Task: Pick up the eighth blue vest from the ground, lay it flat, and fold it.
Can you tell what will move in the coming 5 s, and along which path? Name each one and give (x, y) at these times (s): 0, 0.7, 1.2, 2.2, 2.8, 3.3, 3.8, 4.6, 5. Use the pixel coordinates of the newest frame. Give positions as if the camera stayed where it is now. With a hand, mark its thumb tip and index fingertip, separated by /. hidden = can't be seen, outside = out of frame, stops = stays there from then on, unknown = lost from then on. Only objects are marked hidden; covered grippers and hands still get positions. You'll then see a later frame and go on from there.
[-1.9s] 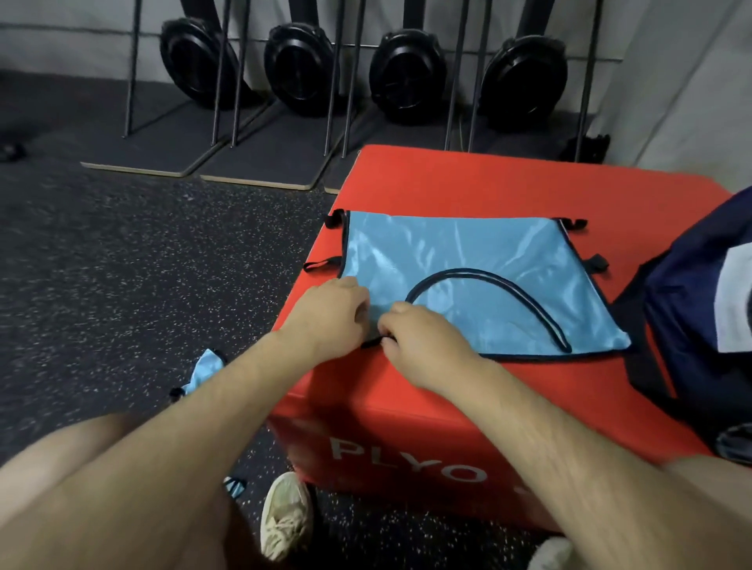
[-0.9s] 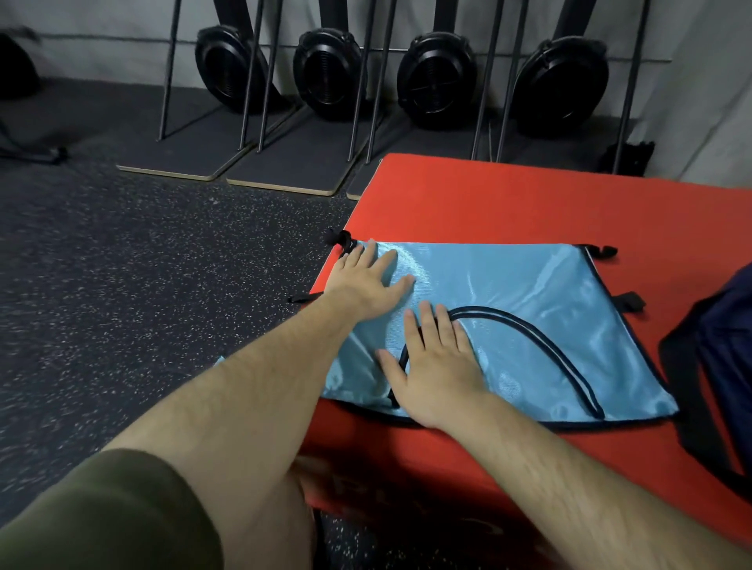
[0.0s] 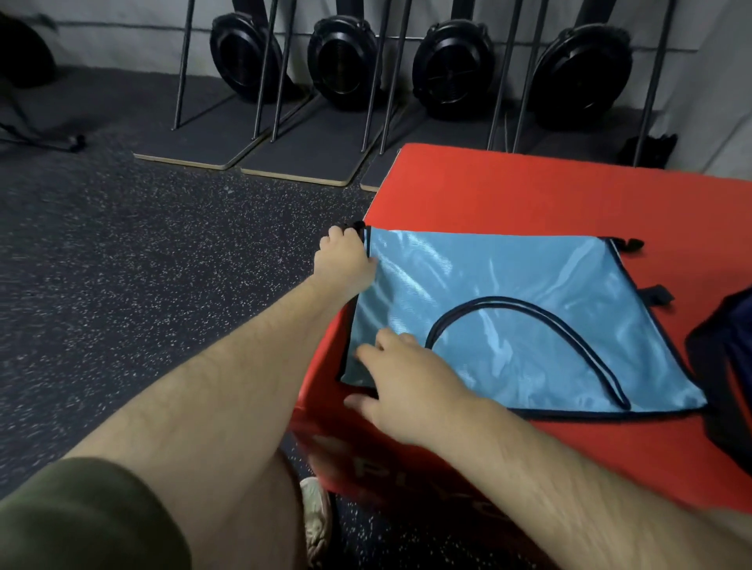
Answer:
light blue vest with black trim: (511, 320) (507, 321) (464, 324) (496, 346) (500, 344) (493, 351) (484, 342) (489, 345) (498, 335)
left hand: (373, 255)/(350, 241) (360, 244)/(354, 229) (343, 205)/(360, 202) (530, 264)/(539, 258) (542, 256)/(552, 248) (498, 273)/(489, 250) (494, 272)/(477, 245) (507, 286)/(500, 259) (513, 328)/(508, 291)
right hand: (346, 391)/(363, 360) (372, 355)/(337, 316) (315, 326)/(304, 313) (561, 383)/(545, 338) (555, 344)/(556, 306) (509, 276)/(496, 242) (516, 269)/(531, 249) (510, 313)/(516, 274) (520, 332)/(521, 291)

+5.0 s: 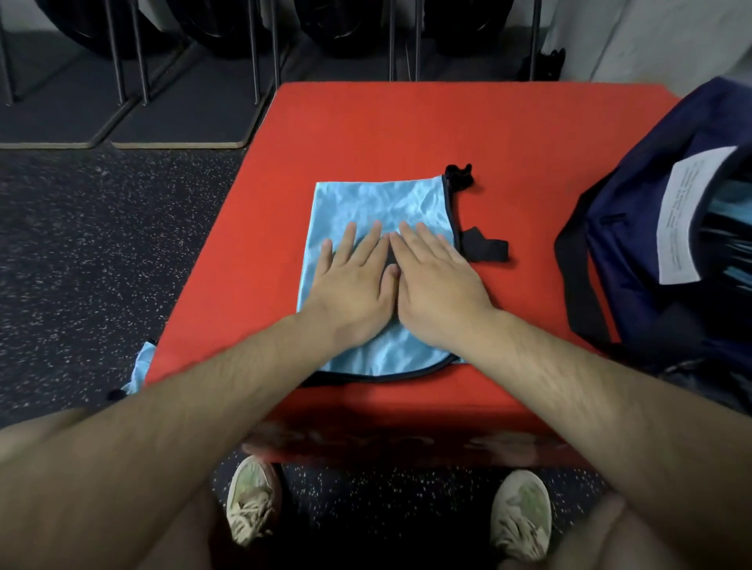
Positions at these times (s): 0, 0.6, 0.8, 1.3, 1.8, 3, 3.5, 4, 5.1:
light blue vest with black trim: (382, 276) (380, 277) (376, 282) (377, 275) (378, 261) (391, 272) (405, 274) stops
left hand: (392, 266)/(386, 229) (379, 319)/(369, 266) (384, 331)/(374, 273) (394, 366)/(391, 346) (373, 353)/(374, 313) (337, 219)/(335, 231) (381, 239)/(378, 203) (406, 265)/(399, 226) (381, 261)/(376, 225)
right hand: (400, 269)/(398, 226) (419, 306)/(418, 260) (408, 320)/(403, 269) (408, 342)/(402, 304) (428, 320)/(425, 312) (440, 223)/(446, 223) (438, 225)/(445, 225) (410, 248)/(424, 222) (426, 252)/(466, 215)

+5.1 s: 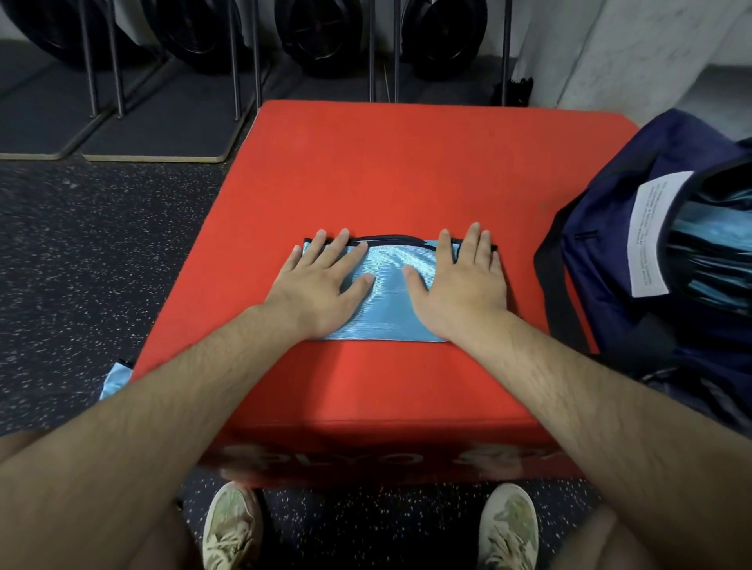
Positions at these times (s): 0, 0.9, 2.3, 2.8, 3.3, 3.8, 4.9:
left hand: (369, 276)/(364, 240) (359, 292)/(333, 284) (355, 269)/(351, 261) (404, 282)/(387, 246) (380, 276)/(377, 235) (375, 308)/(359, 237) (386, 287)/(381, 253)
right hand: (413, 266)/(451, 230) (372, 390)/(376, 314) (425, 270)/(429, 269) (435, 253)/(434, 262) (399, 271)/(400, 235) (400, 297)/(396, 242) (388, 296)/(389, 265)

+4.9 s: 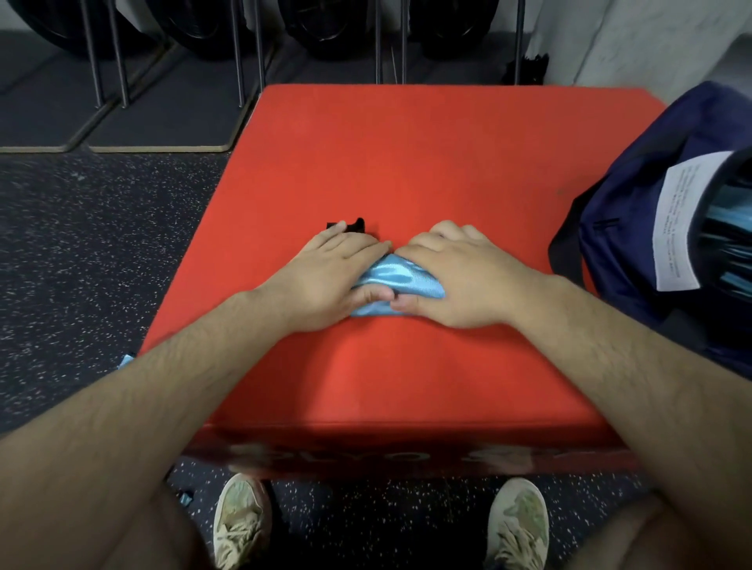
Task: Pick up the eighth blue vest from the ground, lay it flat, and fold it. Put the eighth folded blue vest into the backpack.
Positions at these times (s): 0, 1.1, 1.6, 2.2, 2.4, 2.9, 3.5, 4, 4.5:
light blue vest with black trim: (390, 280) (379, 234) (394, 194) (575, 123) outside outside outside outside outside
left hand: (389, 282)/(384, 245) (371, 214)/(306, 172) (405, 182)/(409, 157) (450, 167)/(410, 129) (579, 185)/(573, 119) outside outside (688, 186)/(678, 175) (715, 212)/(698, 167)
right hand: (391, 291)/(393, 259) (384, 221)/(384, 229) (417, 202)/(395, 154) (499, 163)/(549, 64) (574, 158)/(660, 28) outside outside outside outside

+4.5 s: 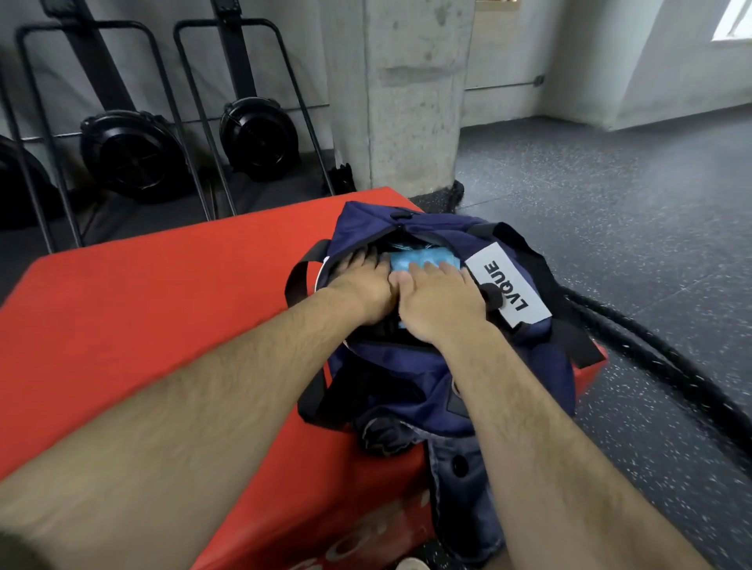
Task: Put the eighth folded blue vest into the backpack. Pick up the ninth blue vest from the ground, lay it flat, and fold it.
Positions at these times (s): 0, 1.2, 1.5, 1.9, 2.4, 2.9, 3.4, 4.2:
light blue vest with black trim: (421, 263) (383, 277) stops
left hand: (394, 280)/(381, 250) outside outside outside outside outside outside outside
right hand: (405, 273)/(414, 267) outside outside outside outside outside outside outside

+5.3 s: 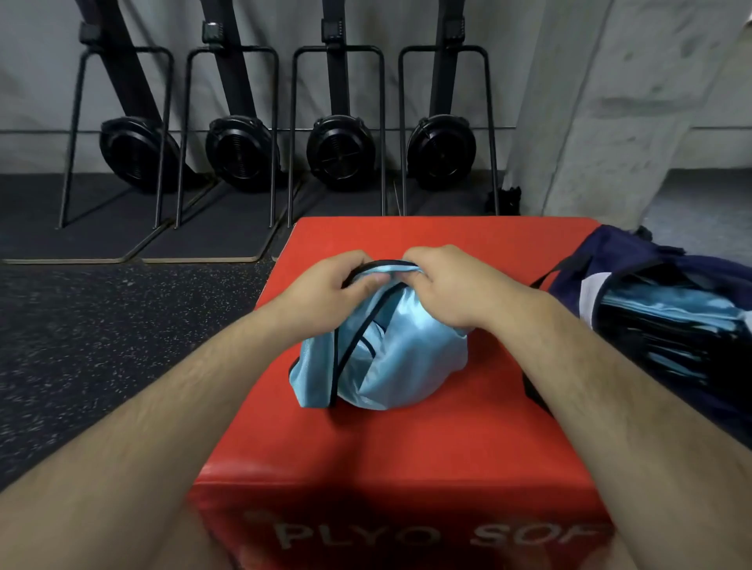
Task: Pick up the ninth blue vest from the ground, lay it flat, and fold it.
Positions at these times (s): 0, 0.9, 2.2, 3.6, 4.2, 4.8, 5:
light blue vest with black trim: (378, 341) (404, 342) (401, 354) (378, 292) (413, 300) (403, 378) (404, 381)
left hand: (386, 277)/(372, 285) (427, 299)/(423, 259) (413, 324)/(416, 288) (360, 185)/(361, 192) (372, 224)/(324, 233) (370, 289)/(361, 301) (389, 296)/(374, 306)
right hand: (398, 267)/(412, 286) (416, 293)/(429, 297) (426, 309)/(425, 297) (489, 253)/(487, 260) (498, 232)/(483, 227) (442, 311)/(443, 320) (420, 306)/(418, 316)

